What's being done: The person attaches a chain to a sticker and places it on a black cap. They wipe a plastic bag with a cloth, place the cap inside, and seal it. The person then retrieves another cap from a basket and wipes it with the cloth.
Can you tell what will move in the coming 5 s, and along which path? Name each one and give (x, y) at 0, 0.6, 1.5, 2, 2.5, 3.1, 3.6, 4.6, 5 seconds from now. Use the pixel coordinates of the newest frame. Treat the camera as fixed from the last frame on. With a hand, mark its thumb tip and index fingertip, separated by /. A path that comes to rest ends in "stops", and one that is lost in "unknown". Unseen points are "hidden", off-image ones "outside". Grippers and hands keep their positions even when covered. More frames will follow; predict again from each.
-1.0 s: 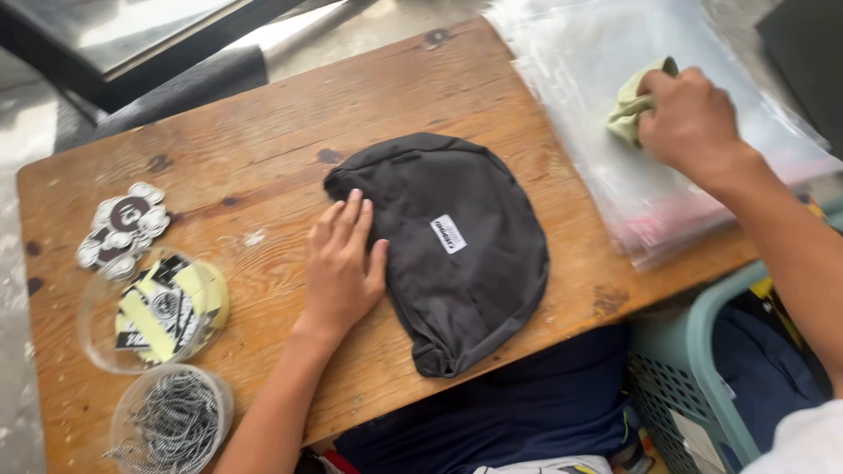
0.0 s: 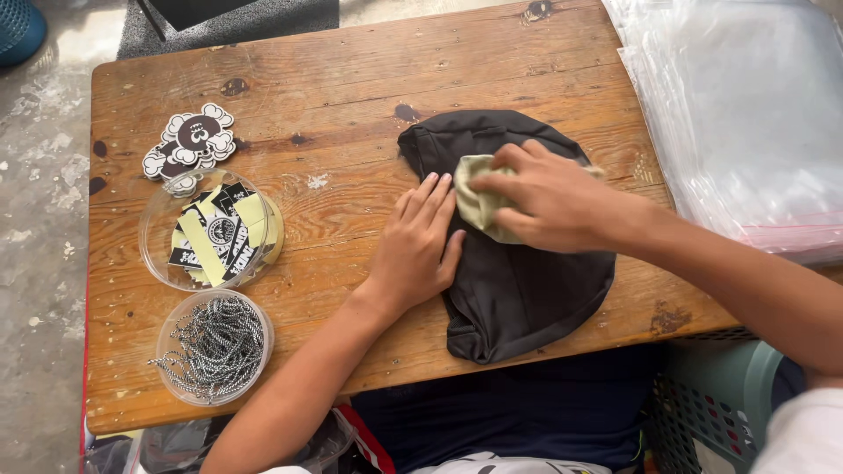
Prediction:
pale green cloth: (482, 198) (545, 249) (522, 255) (525, 219) (491, 158) (612, 321) (606, 102) (486, 313) (527, 256)
left hand: (458, 232)/(454, 184) (495, 223)/(465, 209) (471, 210)/(463, 219) (478, 220)/(481, 187) (482, 222)/(484, 188) (483, 225)/(487, 180) (492, 229)/(493, 184) (445, 200)/(452, 153) (507, 246)/(526, 200)
right hand: (502, 223)/(482, 201) (548, 274)/(535, 248) (511, 289)/(506, 270) (507, 249)/(496, 220) (507, 176)/(494, 163) (604, 312)/(578, 299) (604, 128)/(600, 119) (510, 343)/(486, 327) (539, 288)/(516, 261)

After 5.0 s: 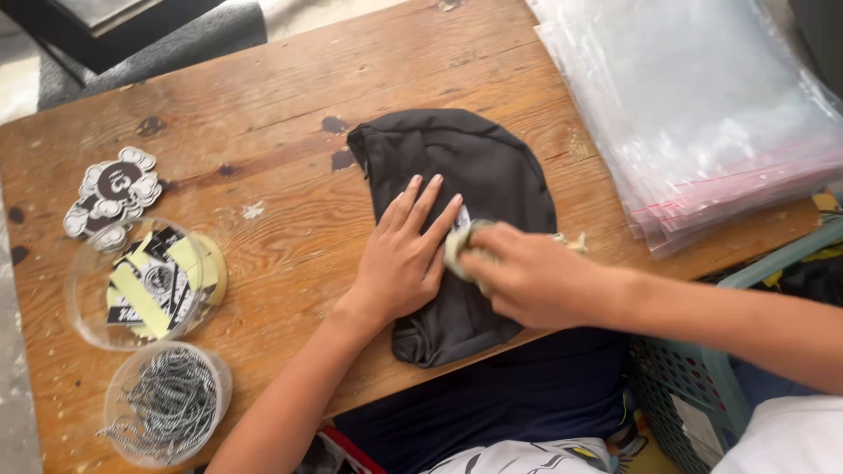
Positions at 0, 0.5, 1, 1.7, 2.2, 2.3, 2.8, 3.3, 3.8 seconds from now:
pale green cloth: (469, 252) (529, 327) (625, 251) (558, 210) (557, 196) (571, 262) (522, 278) (448, 198) (405, 221)
left hand: (449, 245)/(458, 197) (453, 246)/(466, 203) (581, 259)/(538, 253) (547, 246)/(534, 268) (548, 245)/(538, 264) (549, 243)/(538, 262) (477, 247)/(480, 204) (414, 238)/(397, 181) (367, 234)/(378, 180)
right hand: (486, 281)/(459, 259) (552, 332)/(519, 320) (623, 241)/(623, 224) (549, 186)/(550, 178) (534, 172)/(530, 157) (560, 245)/(551, 219) (538, 287)/(513, 266) (466, 189)/(438, 166) (427, 259)/(408, 244)

